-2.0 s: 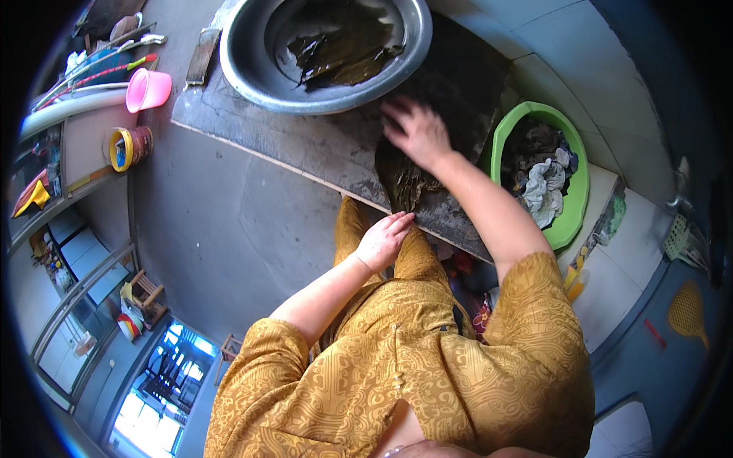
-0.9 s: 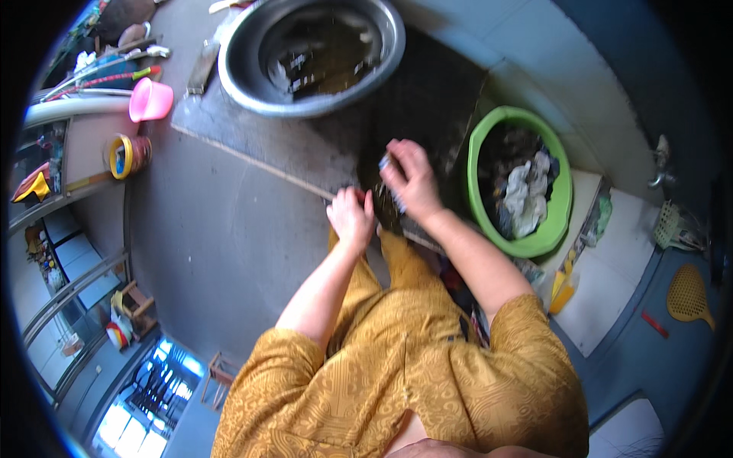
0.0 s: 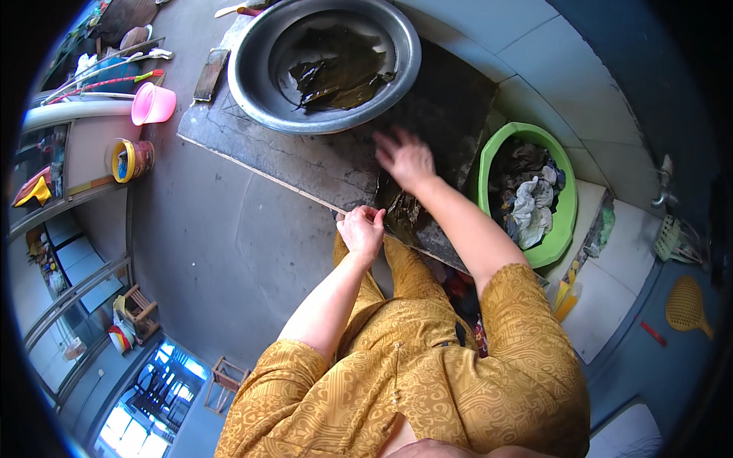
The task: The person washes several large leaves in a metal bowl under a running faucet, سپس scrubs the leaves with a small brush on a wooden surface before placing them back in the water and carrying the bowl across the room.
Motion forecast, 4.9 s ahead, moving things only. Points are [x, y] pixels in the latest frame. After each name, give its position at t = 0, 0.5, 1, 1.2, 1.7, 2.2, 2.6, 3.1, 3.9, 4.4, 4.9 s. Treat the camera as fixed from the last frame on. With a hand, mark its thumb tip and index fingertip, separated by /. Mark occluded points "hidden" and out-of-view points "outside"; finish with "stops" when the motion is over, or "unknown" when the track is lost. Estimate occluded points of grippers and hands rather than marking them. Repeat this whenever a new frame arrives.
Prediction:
small wooden scrub brush: [393, 149] [410, 124] [429, 131] stops
large dark green wet leaf: [400, 200] [399, 198] [389, 213] [379, 223] [382, 216] [378, 211] [375, 215] [383, 208] [388, 200] [386, 210] [386, 211]
left hand: [379, 213]/[372, 219] [378, 203]/[365, 198] [365, 193]/[362, 195] [353, 206]/[357, 203] [367, 196]/[368, 196] [365, 197]/[371, 194] [371, 200]/[379, 189] [379, 205]/[385, 192] [376, 197]/[384, 187] [377, 197]/[386, 193] [384, 199]/[388, 190]
right hand: [374, 161]/[373, 143] [397, 128]/[400, 108] [390, 191]/[395, 177] [383, 202]/[385, 193] [392, 189]/[393, 184] [387, 197]/[389, 192] [373, 195]/[370, 188] [383, 175]/[385, 176] [391, 165]/[391, 161] [379, 185]/[380, 182] [382, 186]/[383, 183]

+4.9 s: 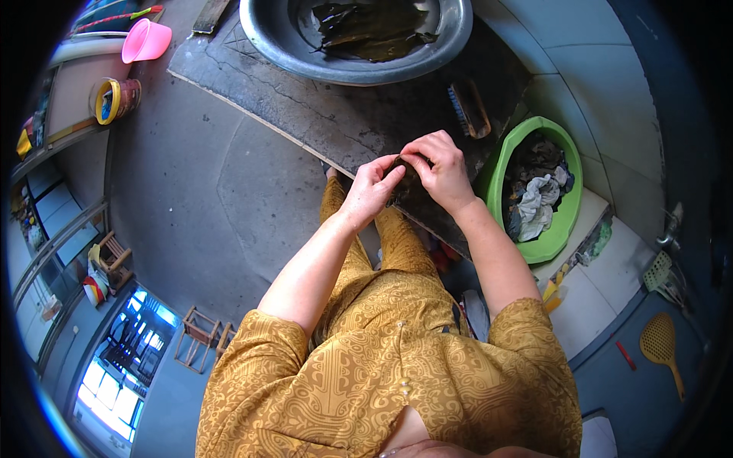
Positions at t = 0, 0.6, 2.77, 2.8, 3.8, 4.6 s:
small wooden scrub brush: [468, 109] [468, 109] [468, 109] [474, 103] [460, 124] [431, 194]
large dark green wet leaf: [408, 183] [414, 178] [381, 146] [386, 143] [365, 151] [417, 184]
left hand: [408, 169]/[412, 159] [410, 165]/[414, 161] [366, 139]/[350, 115] [378, 149]/[365, 121] [367, 184]/[356, 181] [395, 238]/[419, 223]
right hand: [410, 155]/[412, 152] [419, 148]/[420, 145] [462, 103]/[479, 82] [462, 107]/[478, 86] [445, 125]/[461, 101] [427, 195]/[420, 169]

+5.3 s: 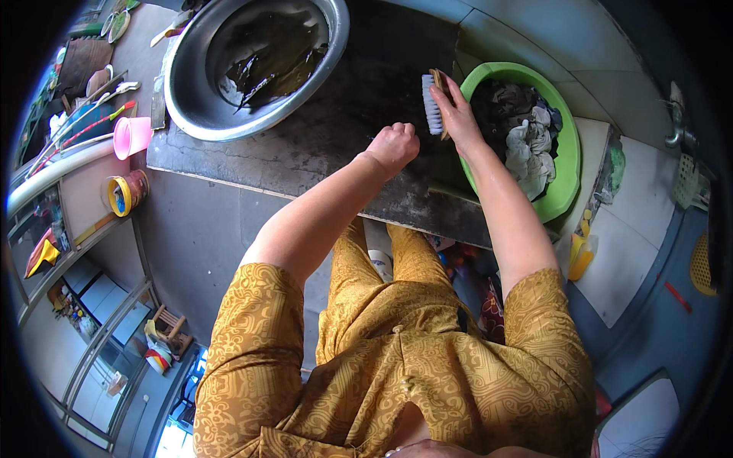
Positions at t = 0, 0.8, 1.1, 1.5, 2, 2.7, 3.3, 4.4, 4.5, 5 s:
small wooden scrub brush: [436, 103] [403, 159] [419, 120] [401, 123] [361, 183] [438, 179] [395, 84] stops
large dark green wet leaf: [395, 120] [391, 196] [385, 190] [382, 190] [373, 184] [381, 188] [387, 186] [384, 166] [383, 162] [387, 156]
left hand: [404, 149]/[404, 146] [376, 216]/[380, 206] [372, 226]/[377, 216] [368, 228]/[382, 209] [347, 214]/[350, 201] [343, 214]/[350, 200] [387, 163]/[370, 157] [373, 174]/[362, 166] [370, 173]/[366, 168] [373, 175]/[372, 174]
right hand: [434, 87]/[436, 74] [398, 157]/[401, 125] [406, 127]/[404, 104] [388, 139]/[384, 114] [363, 189]/[364, 161] [416, 182]/[425, 156] [430, 114]/[447, 106] [389, 168]/[385, 162] [385, 167]/[382, 163] [382, 175]/[382, 175]

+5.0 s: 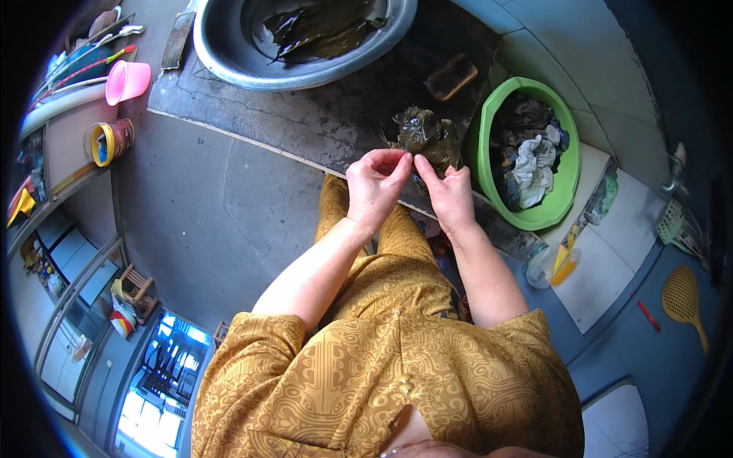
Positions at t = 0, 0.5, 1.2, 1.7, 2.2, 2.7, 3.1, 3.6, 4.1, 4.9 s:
large dark green wet leaf: [424, 142] [421, 150] [416, 161] [405, 155] [393, 151] [396, 150] [398, 148] [400, 149] [405, 153] [409, 152]
left hand: [408, 157]/[404, 156] [408, 154]/[404, 150] [405, 154]/[408, 156] [409, 159]/[407, 168] [404, 154]/[397, 159] [399, 156]/[396, 160] [400, 154]/[400, 159] [399, 155]/[399, 158] [394, 146]/[394, 142] [401, 164]/[397, 153]
right hand: [418, 159]/[414, 159] [424, 156]/[417, 152] [439, 148]/[457, 137] [419, 157]/[424, 156] [414, 157]/[415, 149] [413, 153]/[414, 148] [413, 155]/[415, 153] [416, 154]/[417, 153] [426, 147]/[414, 143] [419, 152]/[424, 147]

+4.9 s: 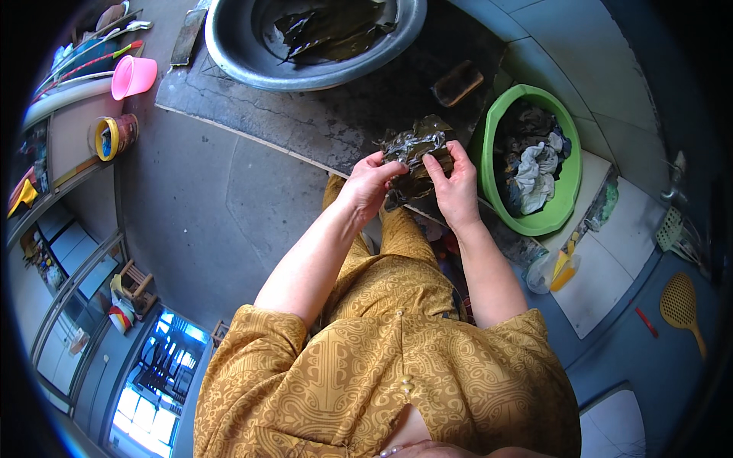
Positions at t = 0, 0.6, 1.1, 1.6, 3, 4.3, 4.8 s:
large dark green wet leaf: [415, 156] [415, 162] [412, 161] [403, 166] [406, 168] [407, 158] [413, 133]
left hand: [407, 168]/[403, 156] [402, 176]/[403, 161] [398, 176]/[399, 166] [395, 172]/[394, 163] [402, 177]/[401, 166] [390, 135]/[391, 131] [368, 105]/[382, 113]
right hand: [425, 156]/[430, 151] [426, 158]/[431, 154] [422, 161]/[427, 156] [414, 165]/[419, 158] [407, 177]/[411, 160] [415, 161]/[412, 149] [430, 139]/[429, 121]

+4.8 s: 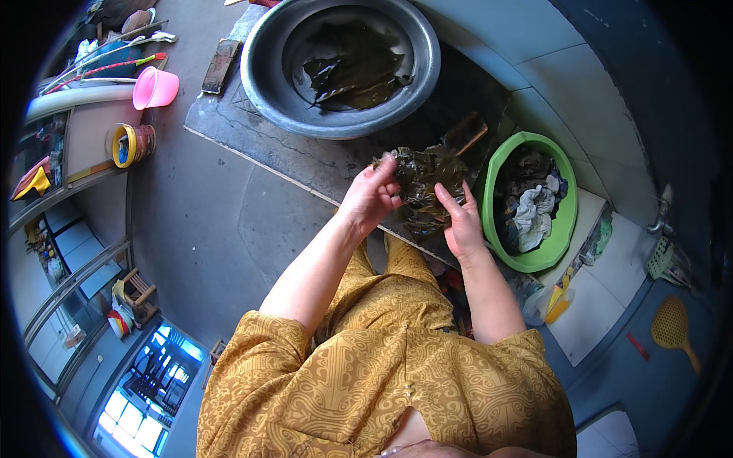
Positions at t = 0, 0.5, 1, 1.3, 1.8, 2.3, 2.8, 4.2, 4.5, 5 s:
small wooden scrub brush: [465, 134] [465, 134] [400, 189] [434, 151] [411, 201] [472, 179] [453, 149] [454, 142] [455, 145] [432, 188]
large dark green wet leaf: [425, 183] [423, 193] [397, 211] [413, 212] [401, 220] [425, 215] [441, 203] [406, 38] stops
large dark green wet leaf: hidden hidden hidden hidden hidden hidden hidden [371, 15] [430, 78] [406, 195]
left hand: [388, 157]/[399, 164] [414, 185]/[398, 154] [402, 237]/[414, 216] [389, 242]/[401, 229] [380, 243]/[396, 233] [377, 240]/[396, 232] [388, 224]/[407, 217] outside [413, 39]/[413, 49] [405, 226]/[386, 210]
right hand: [439, 189]/[439, 173] [464, 185]/[468, 167] [390, 190]/[395, 149] [421, 157]/[437, 126] [405, 199]/[406, 178] [444, 179]/[452, 162] [439, 147]/[447, 130] [444, 147]/[453, 128] [444, 148]/[454, 130] [421, 193]/[424, 171]

